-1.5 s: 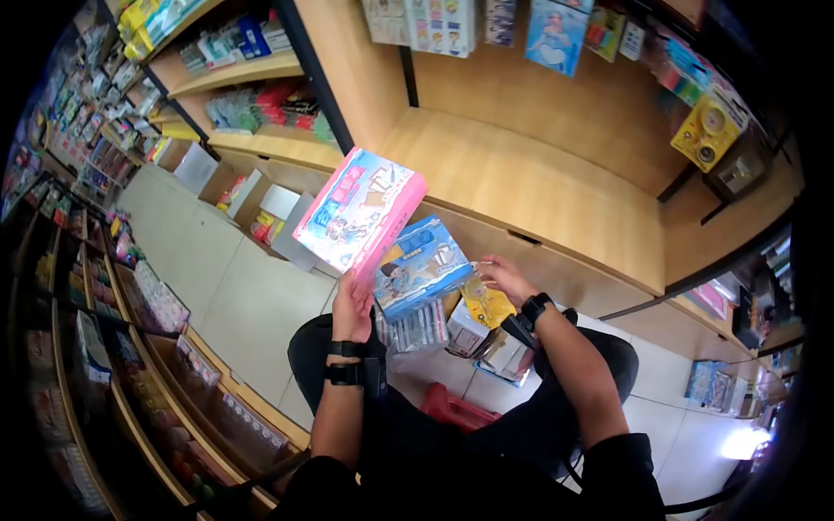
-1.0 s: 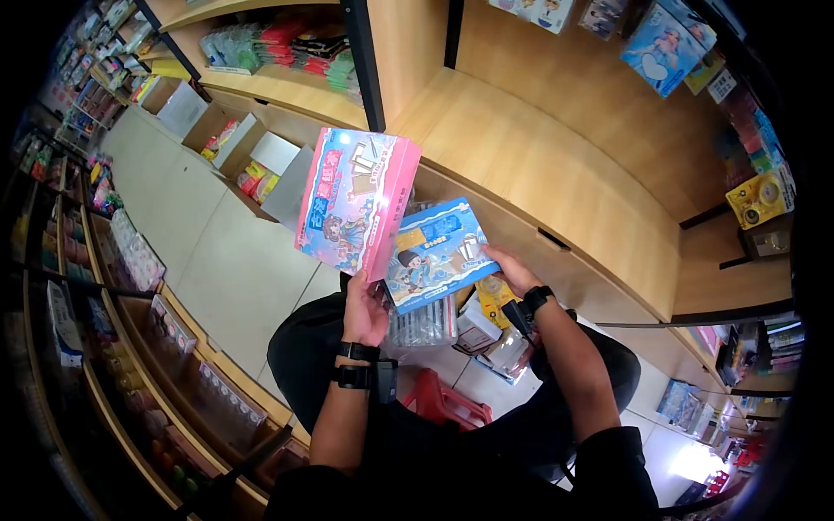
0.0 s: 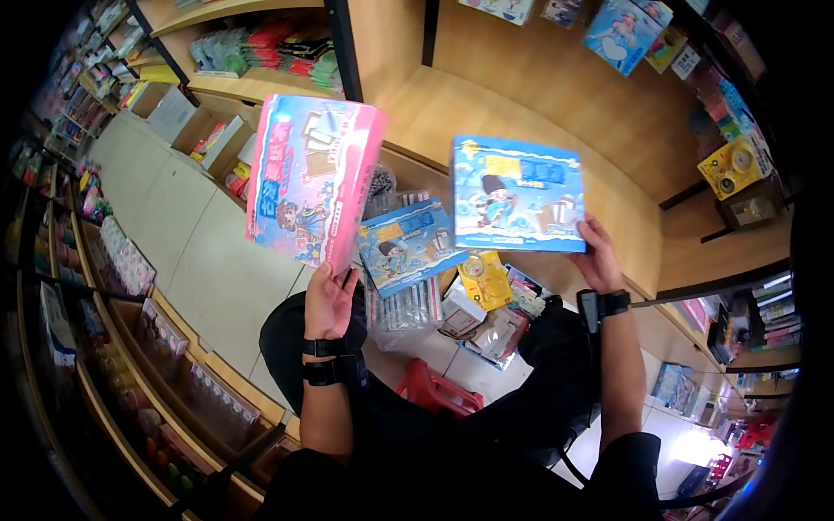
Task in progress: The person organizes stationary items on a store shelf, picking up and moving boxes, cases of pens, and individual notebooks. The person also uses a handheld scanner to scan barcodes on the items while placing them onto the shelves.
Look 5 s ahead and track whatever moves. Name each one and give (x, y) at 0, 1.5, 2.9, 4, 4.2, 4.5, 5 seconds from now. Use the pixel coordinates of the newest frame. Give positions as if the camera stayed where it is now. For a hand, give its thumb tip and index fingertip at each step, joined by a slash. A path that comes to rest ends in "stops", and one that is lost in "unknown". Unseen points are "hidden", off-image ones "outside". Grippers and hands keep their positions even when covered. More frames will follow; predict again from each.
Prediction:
pink illustrated box: (314, 182) (343, 200) (401, 259) (399, 280) stops
blue illustrated box: (517, 194) (421, 246) (630, 213) (560, 275) (566, 298) (576, 302) (619, 222)
blue illustrated box: (409, 246) hidden (596, 207) (593, 208) (597, 223) (601, 232) (621, 169)
left hand: (322, 259)/(336, 245) (345, 259)/(354, 249) (414, 310)/(416, 327) (524, 277)/(500, 187) (526, 342)/(526, 208) (550, 340)/(525, 198) (609, 234)/(591, 148)
right hand: (588, 219)/(580, 207) (474, 211)/(452, 218) (652, 277)/(633, 250) (629, 317)/(623, 253) (638, 337)/(634, 261) (638, 343)/(649, 259) (634, 272)/(635, 267)

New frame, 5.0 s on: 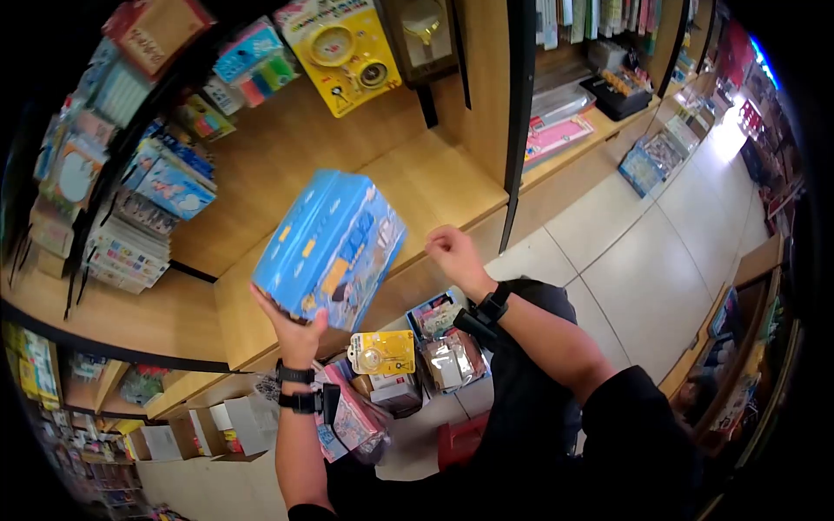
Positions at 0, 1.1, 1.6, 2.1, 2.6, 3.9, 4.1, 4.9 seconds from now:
blue illustrated box: (349, 258) (392, 195) (391, 191) (391, 191) (391, 191) (393, 189) (394, 183) (415, 147)
blue illustrated box: (300, 234) (359, 168) (365, 168) (365, 168) (365, 168) (365, 169) (363, 164) (382, 142)
left hand: (327, 306)/(255, 279) (366, 221)/(317, 185) (354, 218)/(301, 204) (275, 255)/(272, 252) (342, 307)/(330, 294) (328, 186)/(329, 193) (331, 179)/(335, 185) (356, 120)/(365, 126)
right hand: (425, 246)/(429, 234) (400, 329)/(397, 317) (401, 332)/(399, 318) (430, 260)/(429, 258) (438, 156)/(439, 142) (391, 187)/(426, 186) (381, 174)/(411, 182) (404, 144)/(425, 141)

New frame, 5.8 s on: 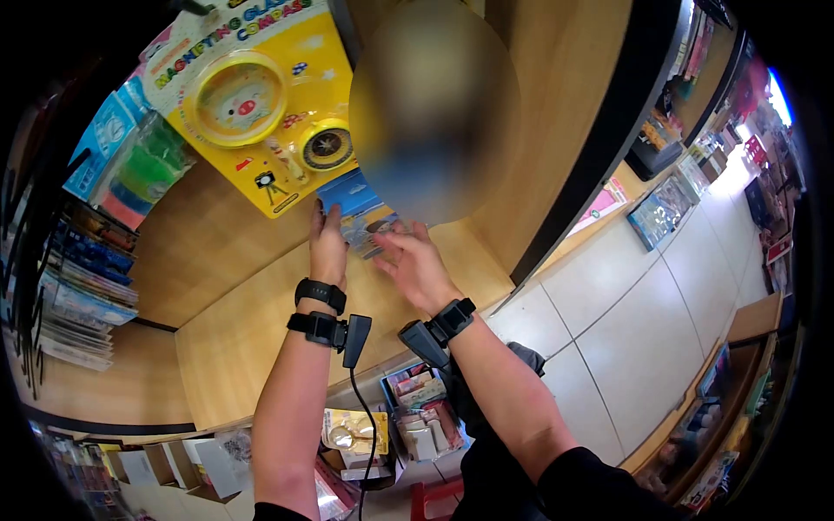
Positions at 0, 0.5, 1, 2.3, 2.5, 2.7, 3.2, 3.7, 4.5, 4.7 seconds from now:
pink illustrated box: (331, 492) (331, 492) (331, 492) (240, 501) (204, 490) (225, 442) (348, 285) (396, 236) (412, 224) (413, 222)
blue illustrated box: (367, 221) (396, 179) stops
blue illustrated box: (341, 191) (357, 173) (372, 155) stops
left hand: (335, 199)/(322, 190) (224, 402)/(233, 367) outside outside outside (209, 503)/(180, 480) (290, 346)/(260, 305) (345, 277)/(318, 239) (363, 248)/(341, 234) (370, 242)/(344, 232)
right hand: (391, 233)/(413, 210) (398, 251)/(402, 227) (325, 485)/(321, 480) (342, 489)/(331, 476) (345, 482)/(336, 469) (346, 479)/(339, 468) (354, 478)/(343, 462) (361, 483)/(347, 461) (367, 468)/(355, 446) (369, 468)/(358, 445)

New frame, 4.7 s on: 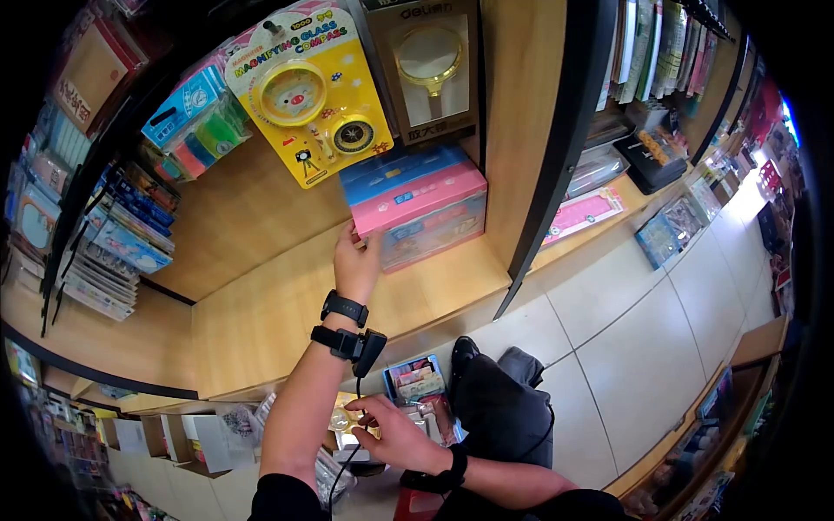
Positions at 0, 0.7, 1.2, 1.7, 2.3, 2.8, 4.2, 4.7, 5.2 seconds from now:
white box with red label: (358, 448) (358, 448) (358, 448) (358, 448) (361, 450) (359, 445) (330, 497) (292, 472) (323, 493)
left hand: (381, 225)/(360, 218) (306, 273)/(296, 260) outside (203, 497)/(208, 497) (219, 500)/(220, 480) (223, 496)/(226, 483) (292, 499)/(294, 486) (251, 488)/(260, 479) (279, 492)/(297, 484)
right hand: (357, 429)/(350, 405) (383, 392)/(383, 376) (360, 404)/(371, 415) (336, 465)/(345, 461) (368, 461)/(364, 443) (367, 458)/(365, 443) (305, 502)/(314, 486) (300, 454)/(308, 457) (288, 496)/(272, 466)

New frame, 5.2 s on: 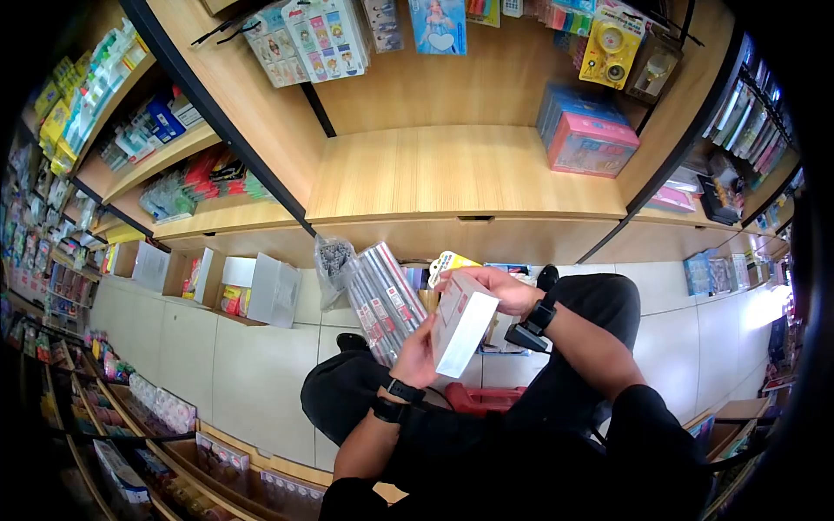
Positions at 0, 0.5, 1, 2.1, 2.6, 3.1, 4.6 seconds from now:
white box with red label: (463, 323) (438, 301) (426, 303) (443, 320) (402, 278) (268, 290) (280, 293)
yellow magnifier blister pack: (452, 264) (452, 264) (452, 264) (452, 264) (452, 264) (452, 264) (467, 275)
left hand: (424, 307)/(447, 302) (428, 308)/(455, 307) (389, 317)/(407, 282) (415, 300)/(462, 300) (373, 300)/(381, 286) (278, 321)/(288, 303) (287, 321)/(302, 302)
right hand: (465, 296)/(443, 268) (480, 303)/(464, 284) (482, 318)/(470, 302) (475, 301)/(460, 297) (450, 268)/(445, 258) (492, 290)/(493, 289) (483, 288)/(482, 283)

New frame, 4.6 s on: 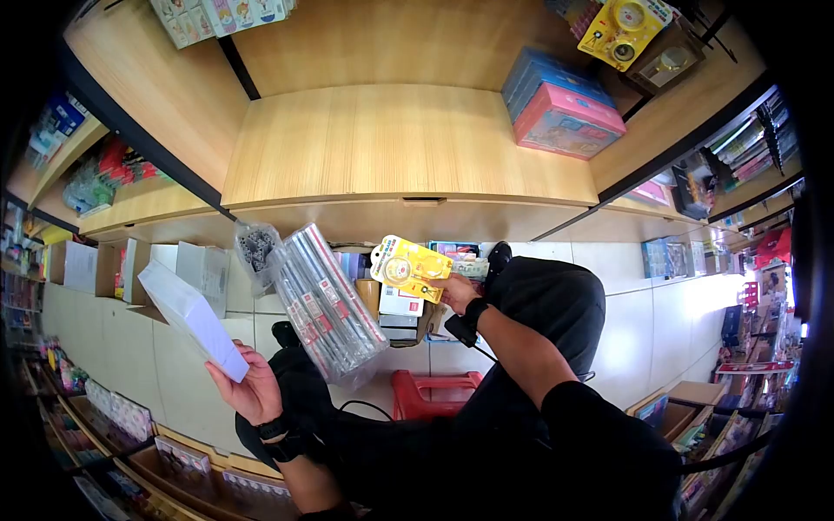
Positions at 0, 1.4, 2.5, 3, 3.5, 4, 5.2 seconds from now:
white box with red label: (193, 319) (227, 302) (247, 290) (252, 287) (271, 281) (290, 298) (230, 334)
yellow magnifier blister pack: (412, 268) (615, 124) (602, 104) stops
left hand: (204, 360)/(217, 334) (228, 352)/(230, 326) (246, 338)/(248, 312) (248, 333)/(251, 307) (255, 333)/(262, 310) (257, 341)/(269, 318) (203, 368)/(208, 343)
right hand: (430, 279)/(429, 272) (617, 129)/(612, 124) (603, 121)/(598, 117) (611, 113)/(610, 110) (592, 121)/(585, 124) (422, 261)/(413, 254) (409, 283)/(408, 284)

